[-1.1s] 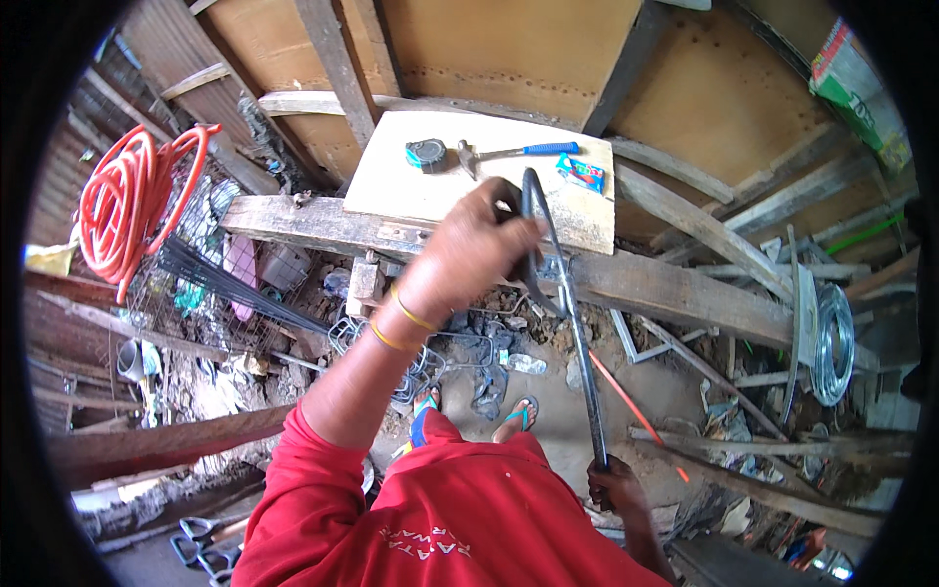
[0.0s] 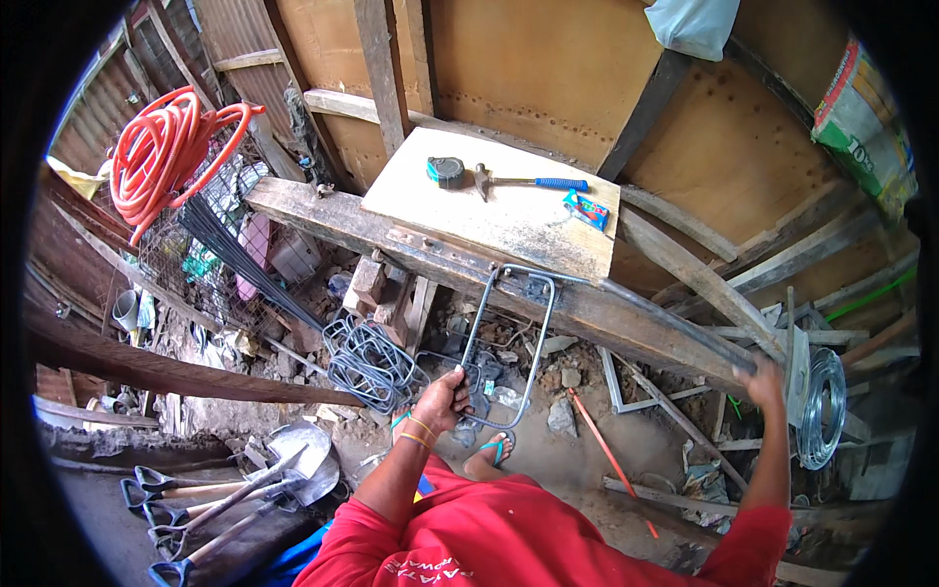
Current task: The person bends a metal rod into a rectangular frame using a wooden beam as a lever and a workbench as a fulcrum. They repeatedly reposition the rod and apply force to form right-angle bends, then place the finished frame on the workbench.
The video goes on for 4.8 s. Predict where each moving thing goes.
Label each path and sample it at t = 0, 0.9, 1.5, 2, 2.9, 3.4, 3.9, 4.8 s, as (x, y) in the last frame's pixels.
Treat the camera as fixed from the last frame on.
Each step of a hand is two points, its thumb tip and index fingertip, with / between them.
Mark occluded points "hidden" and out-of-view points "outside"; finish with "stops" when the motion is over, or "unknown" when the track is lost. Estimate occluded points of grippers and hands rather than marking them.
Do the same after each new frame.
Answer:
long metal bending pipe: (684, 324) (582, 368) (605, 370) (631, 359) (601, 364) (644, 348) (641, 334) (625, 334)
left hand: (462, 369)/(463, 382) (458, 363)/(459, 375) (455, 363)/(455, 376) (451, 364)/(454, 378) (452, 366)/(452, 378) (443, 366)/(447, 380) stops
right hand: (735, 370)/(751, 357) (608, 450)/(601, 471) (616, 453)/(616, 469) (674, 436)/(677, 446) (642, 435)/(647, 447) (700, 392)/(710, 397) (704, 371)/(717, 374) (683, 377)/(702, 379)

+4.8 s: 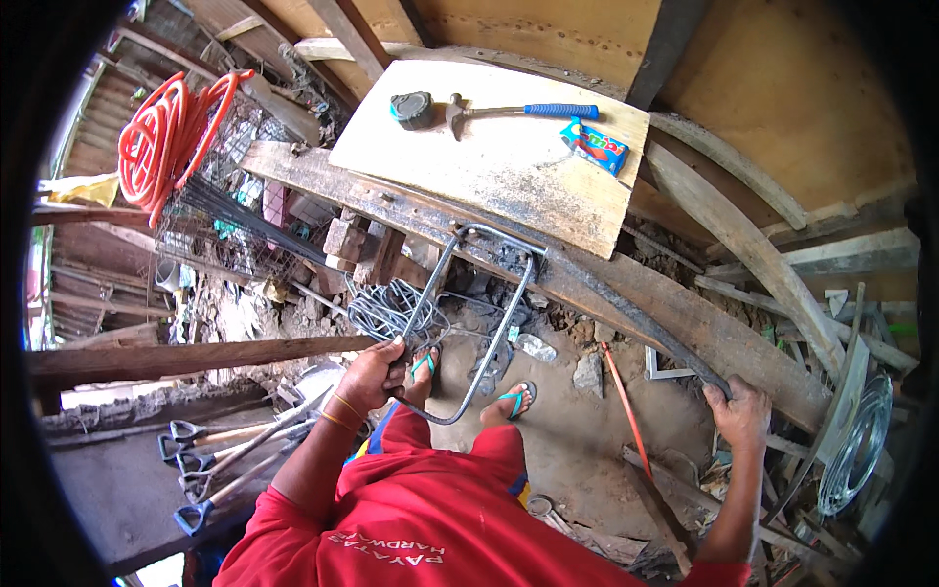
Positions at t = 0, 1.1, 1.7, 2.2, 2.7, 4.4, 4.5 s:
long metal bending pipe: (641, 316) (640, 318) (640, 324) (650, 316) (641, 308) (547, 391) (548, 390)
left hand: (400, 338)/(400, 357) (395, 337)/(397, 353) (403, 331)/(399, 348) (408, 339)/(410, 358) (403, 338)/(409, 358) (505, 482)/(524, 479) (526, 482)/(540, 486)
right hand: (702, 390)/(729, 395) (703, 394)/(729, 400) (694, 413)/(725, 425) (717, 382)/(739, 397) (709, 365)/(734, 383) (523, 507)/(544, 508) (522, 505)/(544, 506)

